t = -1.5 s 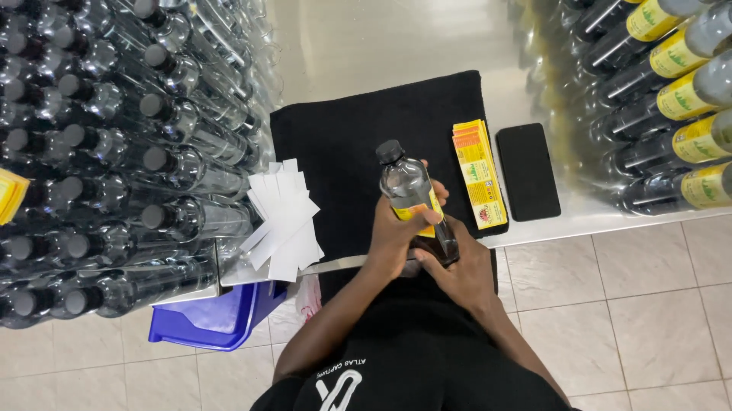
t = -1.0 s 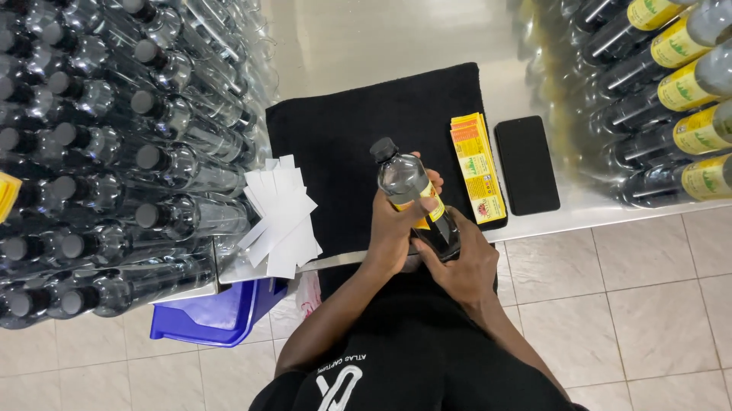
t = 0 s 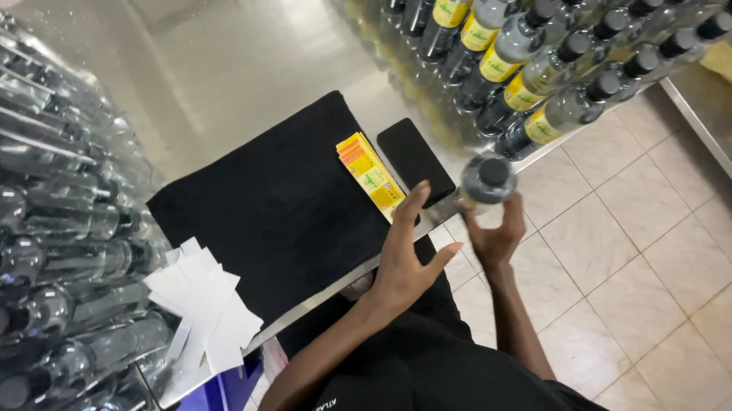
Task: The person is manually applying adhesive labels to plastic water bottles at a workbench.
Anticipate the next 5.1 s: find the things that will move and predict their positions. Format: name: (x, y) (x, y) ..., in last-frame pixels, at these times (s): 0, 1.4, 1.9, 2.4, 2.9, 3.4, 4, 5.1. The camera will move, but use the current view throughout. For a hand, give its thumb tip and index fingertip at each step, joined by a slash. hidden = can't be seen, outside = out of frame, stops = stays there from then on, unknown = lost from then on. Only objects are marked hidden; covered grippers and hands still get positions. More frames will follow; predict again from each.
clear plastic bottle with black cap: (97, 354) (97, 354) (97, 354) (97, 354) (97, 354) (158, 279) (289, 231) (314, 209)

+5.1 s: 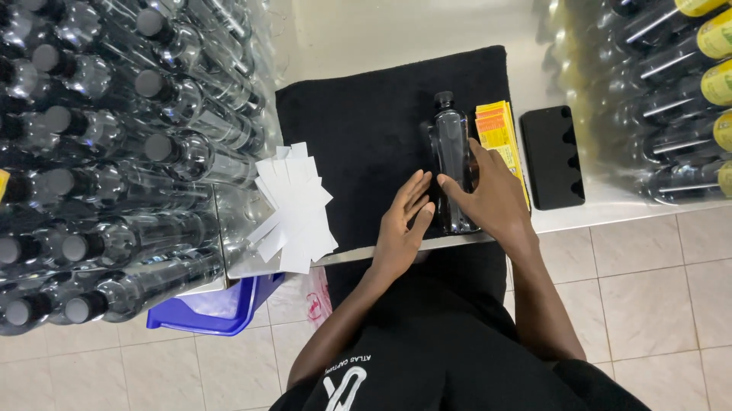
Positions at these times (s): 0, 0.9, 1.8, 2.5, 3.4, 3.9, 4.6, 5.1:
clear plastic bottle with black cap: (454, 166) (415, 161) stops
yellow adhesive label: (501, 146) (501, 146) (475, 202) (468, 210) (476, 224) (506, 203) (437, 220) (516, 196)
white label backing strip: hidden hidden (480, 205) (475, 212) (469, 249) (522, 207) (361, 222) (271, 217)
left hand: (431, 207)/(421, 171) (405, 206)/(397, 175) (446, 193)/(437, 166) (461, 206)/(461, 197) (472, 215)/(459, 182) (488, 316)/(507, 226) (323, 208)/(350, 197) (222, 242)/(189, 235)
right hand: (437, 177)/(472, 144) (470, 172)/(490, 149) (506, 209)/(511, 197) (464, 216)/(473, 200) (501, 231)/(507, 207) (522, 242)/(521, 238) (475, 234)/(469, 237) (552, 223)/(544, 208)

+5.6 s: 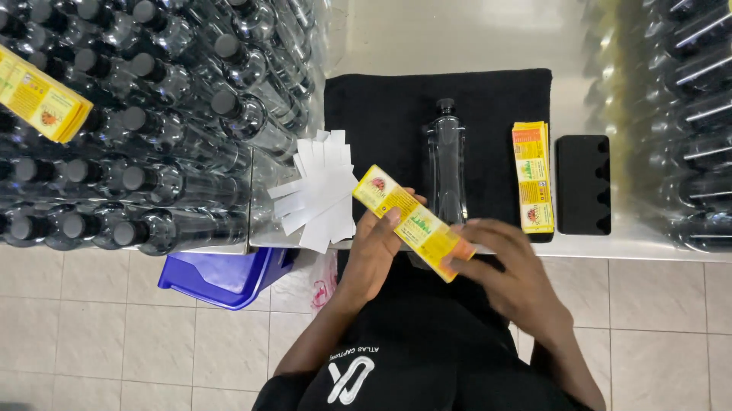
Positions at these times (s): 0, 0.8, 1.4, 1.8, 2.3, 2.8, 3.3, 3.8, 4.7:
yellow adhesive label: (413, 223) (460, 180) (456, 152) (455, 147) stops
left hand: (394, 210)/(413, 193) (434, 172)/(427, 174) (429, 137)/(420, 140) (427, 137)/(416, 141) (426, 140)/(416, 144) (426, 142)/(416, 144) (425, 142)/(416, 144) (427, 142)/(415, 147) (433, 138)/(422, 151)
right hand: (470, 264)/(449, 260) (498, 178)/(490, 175) (482, 157)/(485, 156) (480, 149)/(484, 148) (482, 151)/(487, 148) (481, 151)/(485, 148) (481, 151)/(485, 148) (482, 154)/(487, 149) (468, 144)/(476, 152)

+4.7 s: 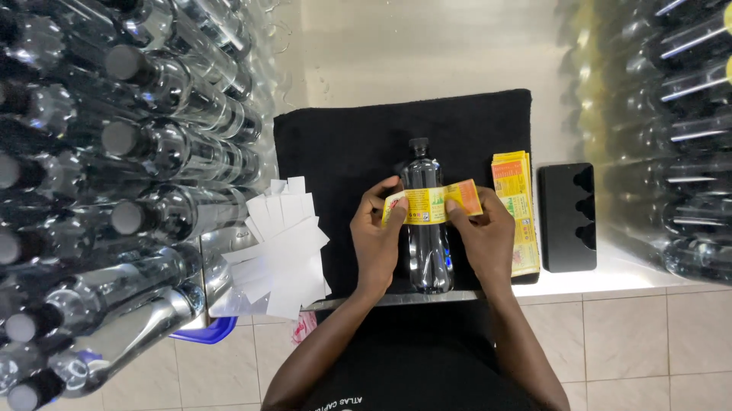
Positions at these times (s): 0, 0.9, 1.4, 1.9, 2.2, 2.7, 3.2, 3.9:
clear plastic bottle with black cap: (426, 217) (494, 255) (459, 284) (459, 300) (451, 295) (443, 284) (447, 287) (445, 278)
yellow adhesive label: (430, 204) (493, 264) (468, 307) (474, 315) (459, 301) (449, 298) (450, 297) (446, 281)
left hand: (408, 200)/(397, 213) (454, 287)/(364, 210) (430, 294)/(456, 270) (466, 372)/(441, 225) (494, 322)/(457, 217) (482, 301)/(457, 225) (479, 312)/(469, 248) (494, 302)/(473, 265)
right hand: (447, 199)/(457, 205) (454, 297)/(461, 247) (426, 293)/(468, 275) (429, 326)/(456, 289) (467, 339)/(433, 283) (429, 330)/(440, 276) (431, 319)/(470, 274) (441, 304)/(484, 277)

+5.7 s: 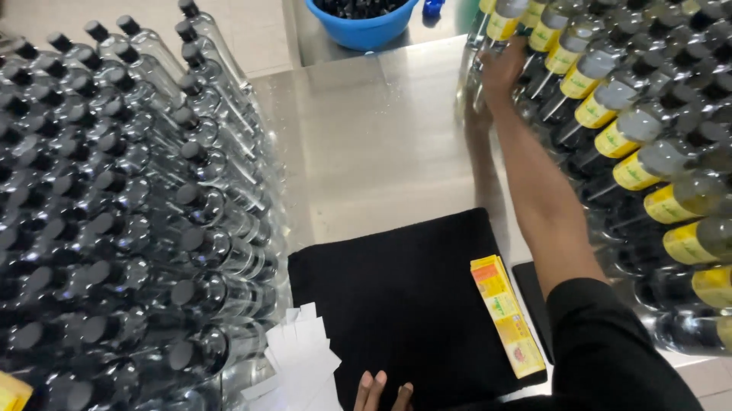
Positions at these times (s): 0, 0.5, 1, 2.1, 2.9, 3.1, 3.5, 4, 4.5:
clear plastic bottle with black cap: (223, 346) (223, 346) (223, 346) (282, 362) (438, 340) (437, 337) (433, 336) (431, 344) (434, 343)
right hand: (483, 51)/(525, 35) (492, 47)/(512, 43) (474, 44)/(511, 31) (270, 407)/(289, 349) (426, 341)/(447, 306) (422, 337)/(447, 305) (413, 335)/(445, 302) (425, 361)/(441, 313) (428, 358)/(444, 314)

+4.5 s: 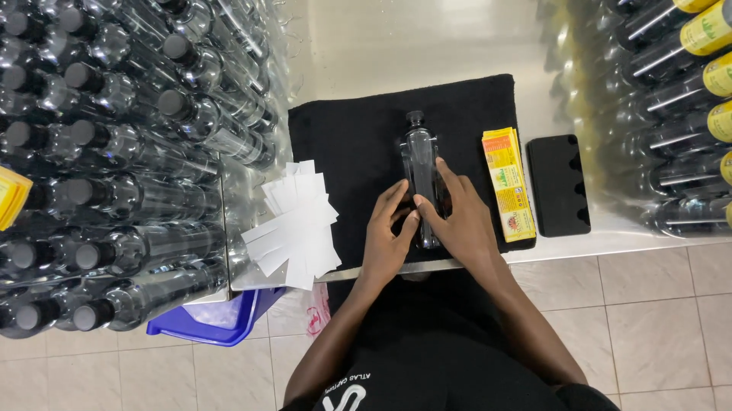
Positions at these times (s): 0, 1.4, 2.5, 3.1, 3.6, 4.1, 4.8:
yellow adhesive label: (508, 185) (475, 218) (465, 217) (482, 258) (531, 246) (465, 278) (450, 268)
left hand: (415, 213)/(406, 180) (442, 210)/(442, 193) (416, 208)/(407, 196) (467, 247)/(457, 224) (522, 331)/(538, 274) (464, 283)/(488, 270) (456, 287)/(481, 270)
right hand: (415, 200)/(437, 163) (509, 235)/(515, 224) (521, 254)/(525, 251) (509, 243)/(506, 239) (516, 302)/(516, 294) (501, 307)/(501, 295) (466, 289)/(465, 284)

